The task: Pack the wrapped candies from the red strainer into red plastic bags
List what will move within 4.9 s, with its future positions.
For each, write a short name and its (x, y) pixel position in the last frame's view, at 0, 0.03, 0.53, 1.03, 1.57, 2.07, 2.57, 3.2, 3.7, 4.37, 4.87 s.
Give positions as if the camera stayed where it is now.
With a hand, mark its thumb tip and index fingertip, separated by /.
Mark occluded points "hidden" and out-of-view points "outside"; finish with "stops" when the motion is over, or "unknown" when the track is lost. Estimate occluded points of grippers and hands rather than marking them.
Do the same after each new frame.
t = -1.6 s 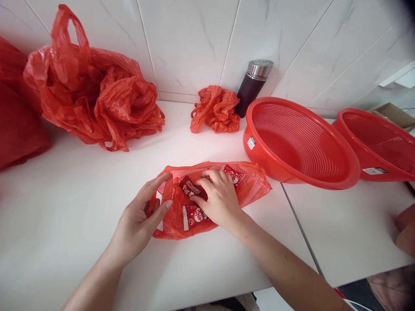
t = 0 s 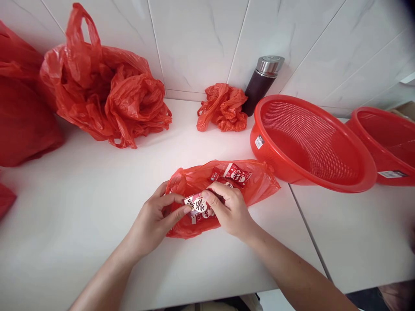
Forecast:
red plastic bag: (214, 195) (214, 195) (212, 195) (211, 196) (230, 190) (201, 160) (192, 160) (203, 154) (191, 128) hidden (197, 120)
dark red candy with white label: (196, 203) (197, 203) (200, 181) (200, 181) hidden hidden hidden hidden hidden hidden hidden
left hand: (189, 205)/(190, 210) (189, 204)/(189, 210) (172, 191)/(164, 170) (161, 214)/(154, 221) unknown
right hand: (205, 193)/(210, 207) (206, 193)/(210, 207) (269, 172)/(268, 163) (274, 189)/(272, 185) outside outside (369, 87)/(332, 80) (330, 79)/(300, 75) (335, 37)/(321, 41) unknown

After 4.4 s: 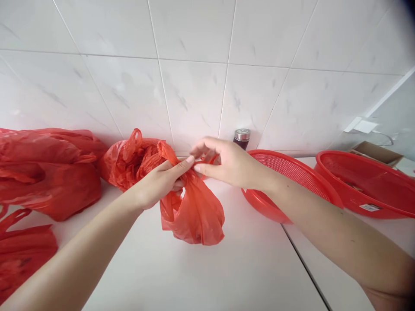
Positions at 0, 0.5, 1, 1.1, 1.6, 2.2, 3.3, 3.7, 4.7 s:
red plastic bag: (195, 210) (192, 195) (200, 216) (200, 217) (201, 215) (198, 212) (206, 195) (205, 199) (203, 198)
right hand: (197, 164)/(193, 157) (209, 164)/(199, 164) (204, 185)/(201, 190) (205, 183)/(198, 188) (224, 167)/(219, 175) (208, 194)/(204, 193) (223, 178)/(219, 183) (235, 177)/(231, 183) (208, 187)/(213, 190)

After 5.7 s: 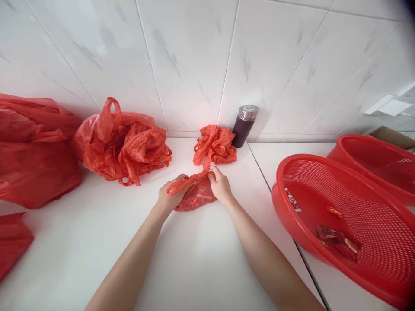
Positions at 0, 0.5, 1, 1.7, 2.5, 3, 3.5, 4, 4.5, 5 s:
red plastic bag: (196, 192) (195, 193) (195, 198) (206, 202) (211, 215) (114, 248) outside outside (10, 261) (10, 261)
left hand: (192, 183)/(190, 183) (191, 179)/(192, 183) (195, 184)/(197, 179) (188, 188)/(197, 186) (198, 205)/(203, 206) unknown
right hand: (210, 174)/(206, 169) (200, 178)/(201, 174) (200, 178)/(205, 180) (227, 154)/(232, 164) (233, 163)/(232, 158) (212, 170)/(208, 157) (199, 179)/(196, 170) (197, 183)/(194, 175) (217, 158)/(217, 148) (236, 142)/(237, 131)

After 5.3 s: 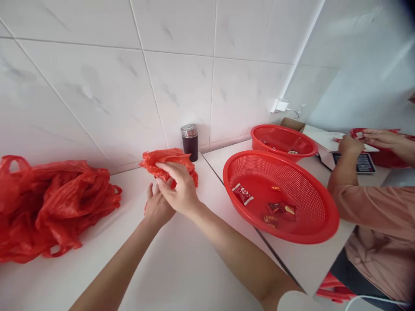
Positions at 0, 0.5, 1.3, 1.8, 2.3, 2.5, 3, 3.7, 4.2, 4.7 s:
red plastic bag: (169, 164) (169, 171) (150, 207) (185, 211) (145, 243) (155, 243) (148, 261) (175, 249) (209, 284) (202, 255)
crumpled red plastic bag: (185, 175) (148, 167) (162, 176) stops
red and white wrapped candy: (243, 194) (243, 194) (243, 194) (243, 194) (243, 194) (243, 194) (243, 194) (243, 194) (233, 179) (223, 164)
left hand: (176, 198)/(179, 186) (169, 190)/(152, 167) (141, 212)/(156, 208) (110, 251)/(133, 255) (94, 250)/(101, 245) (111, 247)/(116, 238) (84, 273)/(87, 259) (123, 264)/(147, 240) (163, 275)/(168, 238) (165, 254)/(164, 229)
right hand: (161, 177)/(156, 163) (193, 164)/(194, 164) (164, 223)/(172, 195) (196, 188)/(198, 183) (187, 226)/(179, 213) (193, 211)/(181, 205) (199, 239)/(185, 231) (212, 252)/(192, 244) unknown

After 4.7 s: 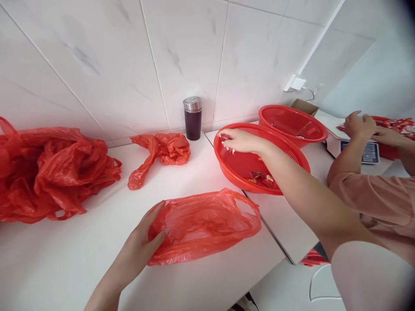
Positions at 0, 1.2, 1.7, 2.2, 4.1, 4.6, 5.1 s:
red and white wrapped candy: (228, 143) (196, 217) stops
dark red wrapped candies: (256, 176) (254, 176) (249, 175) (250, 162) (177, 220) stops
red and gold wrapped candies: (270, 180) (270, 180) (270, 180) (270, 180) hidden hidden (248, 162)
left hand: (167, 223)/(165, 202) (165, 236)/(167, 207) (159, 235)/(165, 212) (153, 229)/(157, 213) (156, 234)/(161, 211) stops
right hand: (223, 144)/(215, 140) (249, 173)/(247, 162) (281, 145)/(279, 157) (247, 163)/(247, 161) unknown

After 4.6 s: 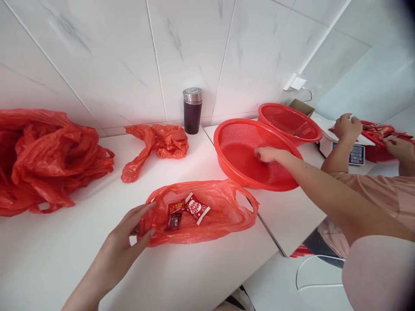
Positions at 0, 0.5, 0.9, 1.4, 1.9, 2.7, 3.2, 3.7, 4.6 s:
red plastic bag: (198, 213) (198, 213) (198, 213) (198, 223) (199, 223) (188, 229) (119, 238) (106, 222) hidden
red and gold wrapped candies: hidden (247, 159) (216, 190) (220, 226) (220, 226) (219, 224) hidden hidden hidden
left hand: (153, 227)/(157, 204) (154, 226)/(158, 203) (154, 227)/(158, 202) (154, 226)/(157, 202) (155, 222)/(150, 195) (122, 229)/(124, 228) unknown

